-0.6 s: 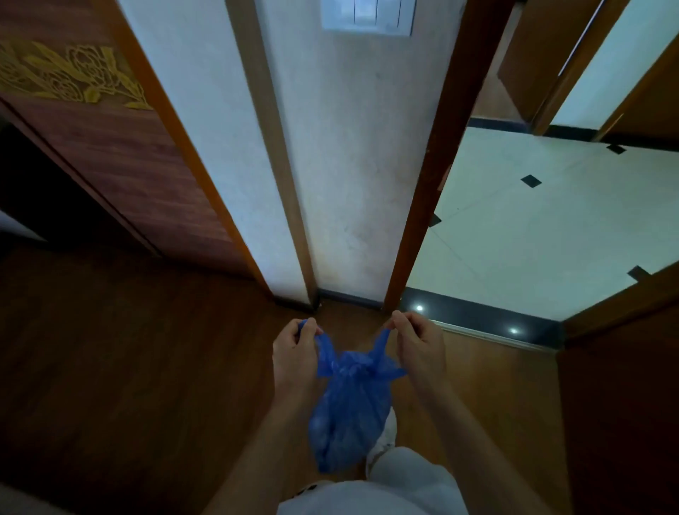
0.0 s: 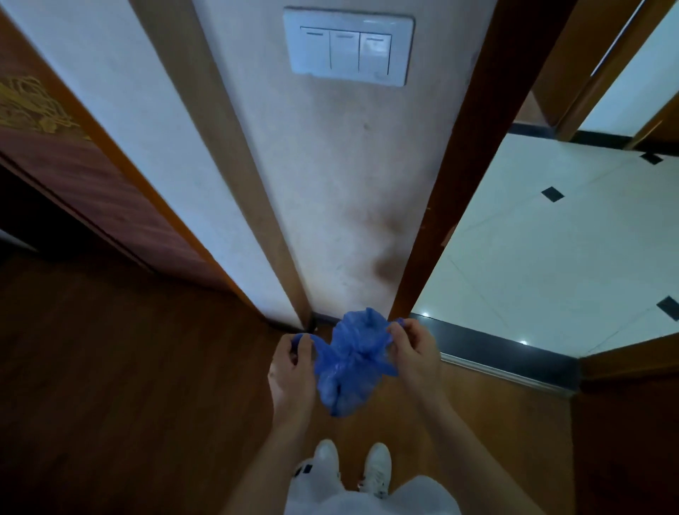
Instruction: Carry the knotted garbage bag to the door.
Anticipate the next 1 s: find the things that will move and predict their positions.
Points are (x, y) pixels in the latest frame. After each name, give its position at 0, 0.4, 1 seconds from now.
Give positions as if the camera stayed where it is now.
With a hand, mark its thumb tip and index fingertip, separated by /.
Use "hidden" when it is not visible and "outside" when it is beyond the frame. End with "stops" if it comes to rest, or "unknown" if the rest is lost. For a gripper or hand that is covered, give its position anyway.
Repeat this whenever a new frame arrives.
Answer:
left hand: (303, 340)/(310, 344) (327, 335)/(329, 339) (345, 340)/(344, 342)
right hand: (393, 327)/(386, 337) (390, 345)/(386, 355) (384, 345)/(381, 349)

